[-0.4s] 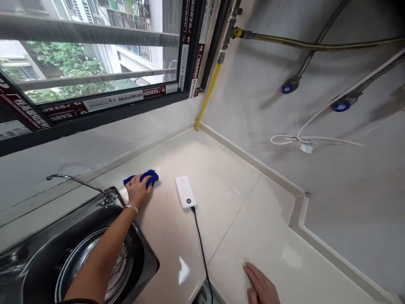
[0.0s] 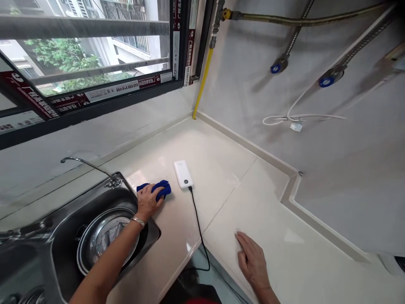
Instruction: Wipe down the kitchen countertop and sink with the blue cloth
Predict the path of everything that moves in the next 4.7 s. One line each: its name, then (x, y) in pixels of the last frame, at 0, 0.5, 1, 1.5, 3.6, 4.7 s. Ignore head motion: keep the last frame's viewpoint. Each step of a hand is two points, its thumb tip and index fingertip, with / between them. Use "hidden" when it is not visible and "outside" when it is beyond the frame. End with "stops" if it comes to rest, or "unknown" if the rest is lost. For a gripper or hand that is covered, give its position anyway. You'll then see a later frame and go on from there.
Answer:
blue cloth: (157, 189) (164, 230) (129, 293) outside hidden outside
left hand: (161, 196)/(163, 188) (165, 241)/(171, 231) outside/(135, 292) outside unknown
right hand: (243, 251)/(236, 235) (245, 253)/(238, 236) (247, 254)/(239, 240) (247, 256)/(240, 243) (214, 276)/(225, 244) (216, 267)/(227, 242)

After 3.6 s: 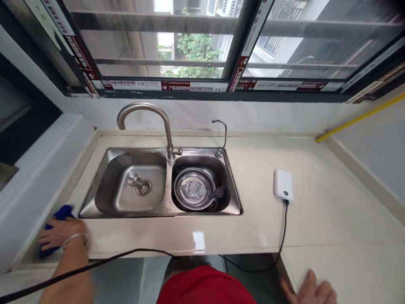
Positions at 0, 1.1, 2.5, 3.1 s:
blue cloth: (57, 226) (151, 225) (174, 198) (175, 171)
left hand: (66, 215)/(54, 223) (149, 235)/(155, 224) (168, 203)/(177, 198) (174, 176)/(177, 170)

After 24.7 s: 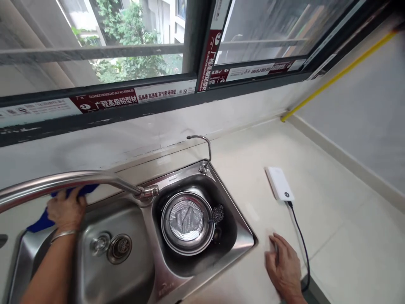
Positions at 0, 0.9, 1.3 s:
blue cloth: (62, 201) (147, 164) (141, 166)
left hand: (82, 195)/(80, 185) (157, 166)/(162, 163) (146, 169)/(147, 165)

